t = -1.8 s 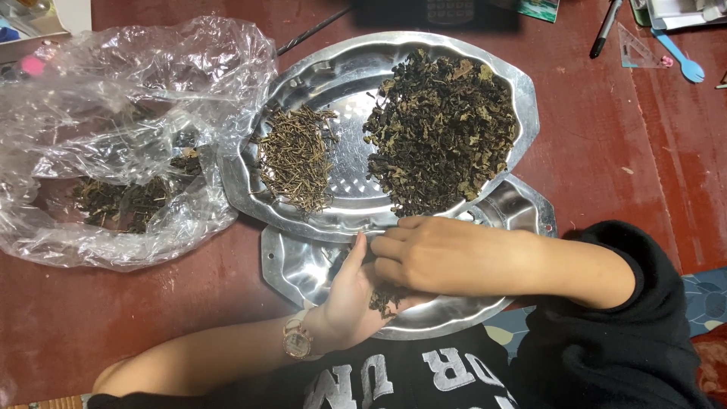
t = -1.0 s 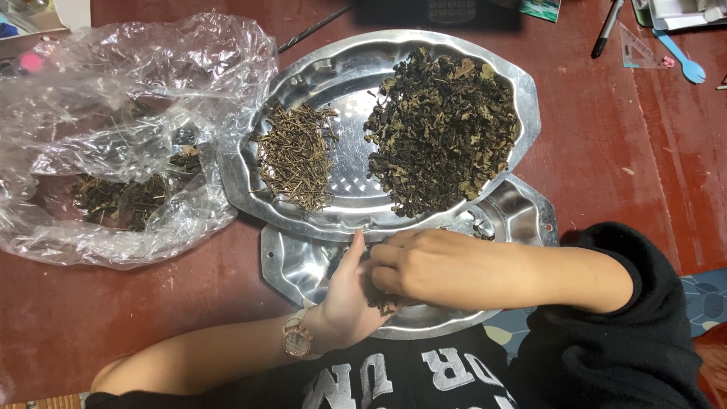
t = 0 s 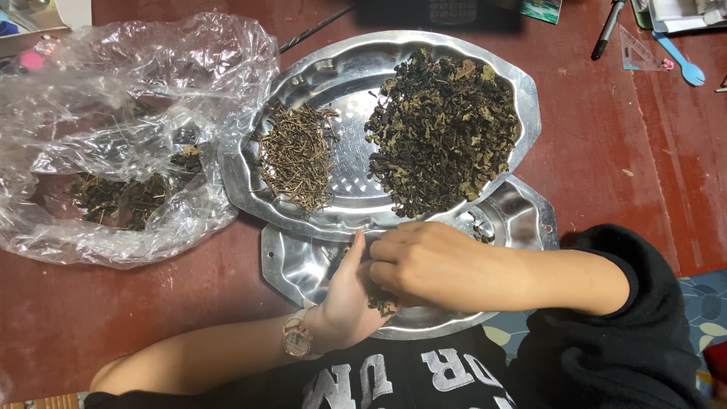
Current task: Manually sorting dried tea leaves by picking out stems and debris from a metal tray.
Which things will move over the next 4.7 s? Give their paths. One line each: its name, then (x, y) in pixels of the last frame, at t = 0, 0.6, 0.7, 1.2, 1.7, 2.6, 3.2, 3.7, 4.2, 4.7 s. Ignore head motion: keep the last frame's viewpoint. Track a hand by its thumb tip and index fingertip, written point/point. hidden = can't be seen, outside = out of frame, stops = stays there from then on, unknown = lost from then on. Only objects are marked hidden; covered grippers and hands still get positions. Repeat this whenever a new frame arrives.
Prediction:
left hand: (362, 234)/(402, 261) (361, 234)/(406, 262) (360, 235)/(409, 261) (364, 230)/(418, 245) (365, 233)/(433, 265) (362, 236)/(417, 253) (364, 235)/(418, 253) (361, 238)/(397, 244) (362, 233)/(414, 247) (366, 231)/(436, 245)
right hand: (390, 283)/(393, 278) (388, 287)/(389, 280) (386, 286)/(392, 280) (389, 276)/(396, 277) (376, 227)/(348, 197) (383, 296)/(388, 289) (387, 288)/(391, 283) (391, 284)/(377, 278) (393, 284)/(388, 274) (398, 277)/(395, 269)

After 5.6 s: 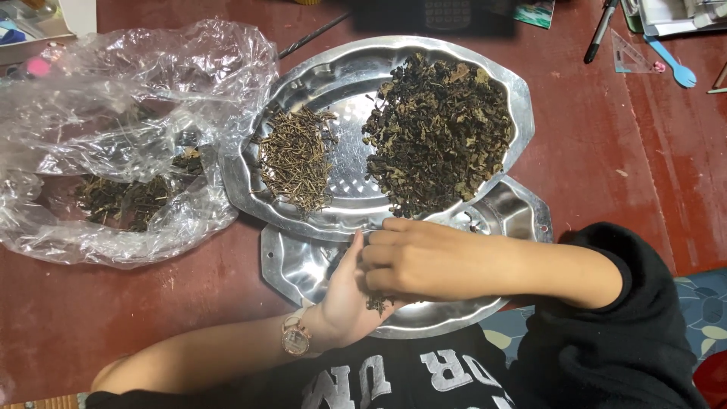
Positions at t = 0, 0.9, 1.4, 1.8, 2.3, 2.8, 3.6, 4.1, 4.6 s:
left hand: (356, 233)/(407, 245) (357, 234)/(403, 246) (359, 234)/(402, 246) (364, 232)/(417, 242) (359, 231)/(428, 254) (359, 233)/(410, 250) (366, 232)/(436, 254) (363, 231)/(421, 237) (359, 234)/(405, 247)
right hand: (383, 288)/(374, 286) (373, 294)/(371, 296) (373, 287)/(384, 291) (374, 276)/(376, 274) (414, 245)/(411, 236) (391, 272)/(385, 266) (371, 239)/(366, 236) (376, 273)/(370, 269) (385, 292)/(375, 289)

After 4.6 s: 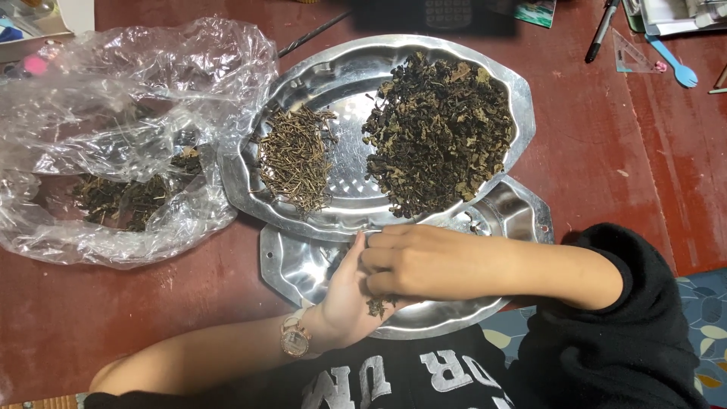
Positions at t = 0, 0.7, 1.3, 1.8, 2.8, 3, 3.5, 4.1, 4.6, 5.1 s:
left hand: (360, 233)/(406, 246) (362, 230)/(422, 234) (358, 235)/(412, 253) (361, 234)/(416, 259) (362, 233)/(409, 251) (362, 232)/(409, 247) (360, 233)/(415, 249) (364, 237)/(397, 250) (362, 236)/(397, 249) (362, 234)/(417, 252)
right hand: (385, 291)/(376, 288) (385, 291)/(392, 283) (390, 283)/(385, 276) (394, 300)/(392, 295) (378, 295)/(384, 296) (377, 292)/(379, 288) (380, 308)/(394, 296) (374, 305)/(376, 293) (374, 291)/(372, 279) (373, 307)/(373, 302)

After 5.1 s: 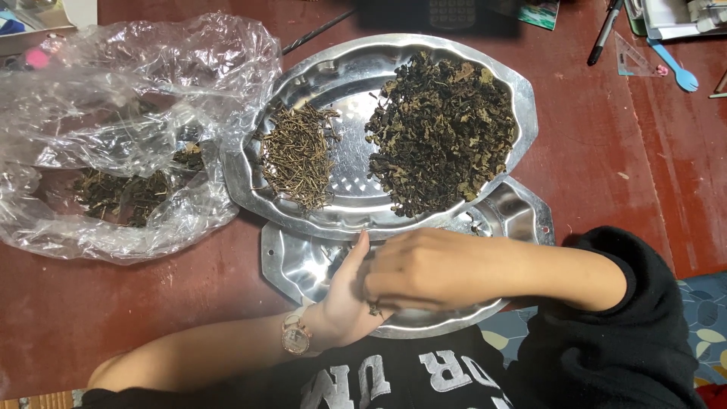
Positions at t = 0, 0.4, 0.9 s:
right hand: (375, 305)/(376, 300) (377, 254)/(350, 224) (373, 304)/(366, 302)

